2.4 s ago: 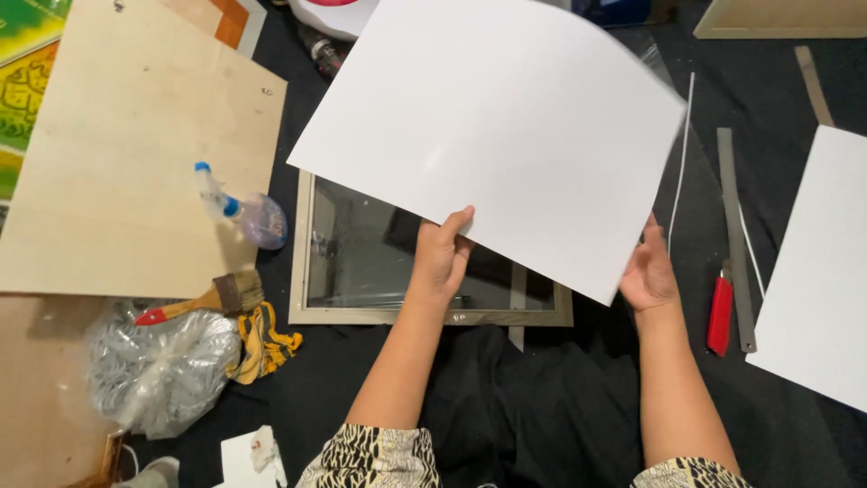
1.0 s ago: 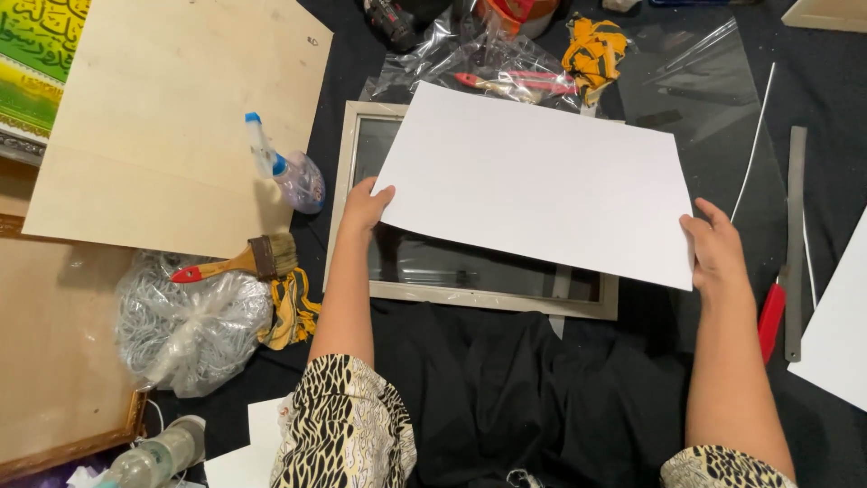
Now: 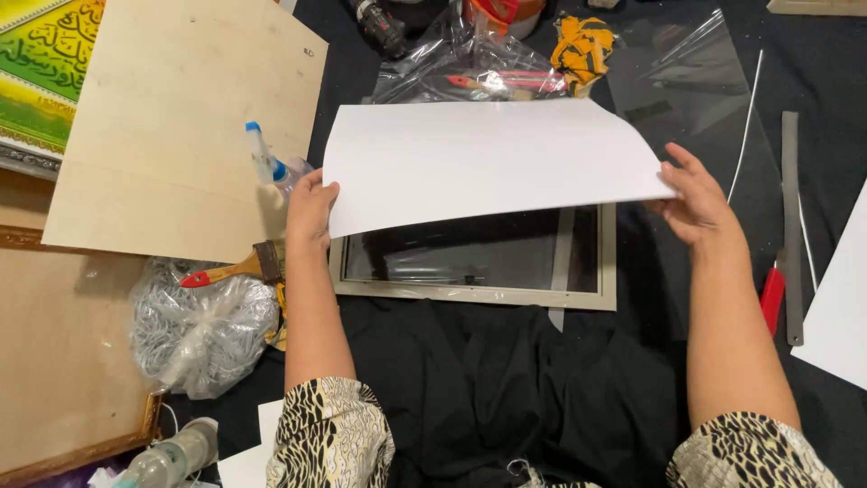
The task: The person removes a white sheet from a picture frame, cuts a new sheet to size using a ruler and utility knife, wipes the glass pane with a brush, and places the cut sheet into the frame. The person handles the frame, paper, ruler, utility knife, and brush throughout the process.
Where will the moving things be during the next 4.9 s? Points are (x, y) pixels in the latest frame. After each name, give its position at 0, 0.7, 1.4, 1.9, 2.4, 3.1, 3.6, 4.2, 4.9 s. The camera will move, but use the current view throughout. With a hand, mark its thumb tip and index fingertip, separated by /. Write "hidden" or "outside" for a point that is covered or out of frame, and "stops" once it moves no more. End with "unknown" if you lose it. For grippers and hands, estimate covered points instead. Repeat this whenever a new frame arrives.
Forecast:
white paper sheet: (490, 157) (556, 213) (632, 207) (577, 228) (488, 130) (499, 219) (506, 219) (498, 218) (492, 211)
left hand: (337, 184)/(329, 173) (462, 284)/(428, 267) (427, 195)/(425, 187) (482, 123)/(480, 91) (487, 232)/(471, 210) (458, 287)/(460, 296) (384, 169)/(381, 140) (372, 151)/(378, 121) (306, 262)/(298, 268)
right hand: (666, 161)/(668, 147) (601, 239)/(623, 228) (719, 211)/(710, 177) (782, 228)/(693, 196) (632, 250)/(639, 235) (635, 282)/(636, 276) (641, 283)/(640, 296) (628, 282)/(626, 296) (616, 259)/(634, 268)

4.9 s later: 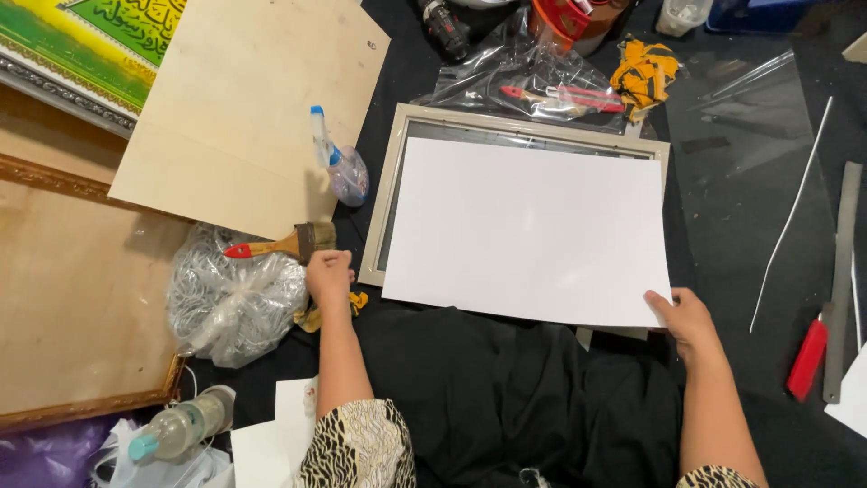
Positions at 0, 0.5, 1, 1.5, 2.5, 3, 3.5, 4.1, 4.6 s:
white paper sheet: (528, 228) (543, 220) (519, 215) (515, 215) (520, 212) (519, 213) stops
left hand: (342, 252)/(334, 257) (390, 251)/(384, 261) (376, 259)/(368, 255) (379, 259)/(372, 255) (379, 257)/(374, 241) (379, 261)/(378, 240) (456, 287)/(463, 247) (488, 291)/(489, 287) (502, 299)/(503, 295)
right hand: (651, 293)/(667, 304) (669, 285)/(672, 274) (628, 295)/(650, 277) (631, 289)/(647, 280) (629, 304)/(647, 299) (637, 303)/(645, 306) (625, 295)/(641, 300) (625, 297)/(639, 298) (629, 314)/(634, 318)

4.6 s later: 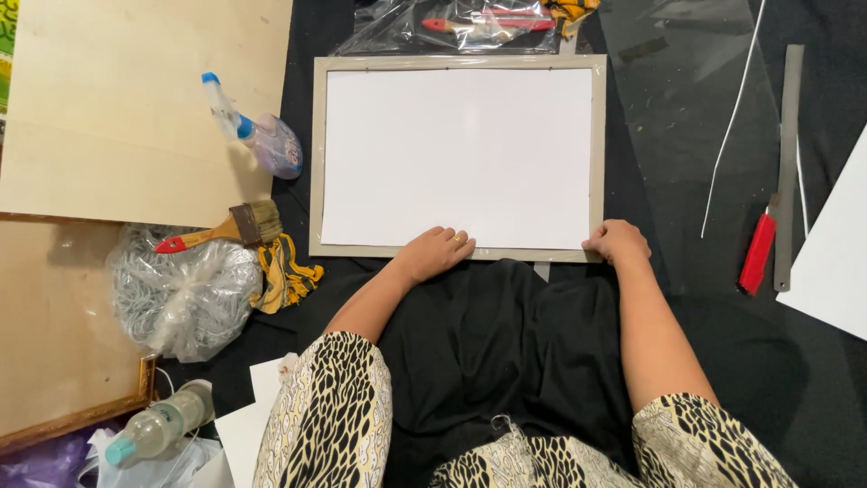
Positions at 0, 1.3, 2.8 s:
left hand: (460, 252)/(461, 248) (575, 261)/(583, 243) (457, 240)/(454, 245)
right hand: (588, 245)/(594, 249) (600, 214)/(599, 221) (589, 212)/(598, 211)

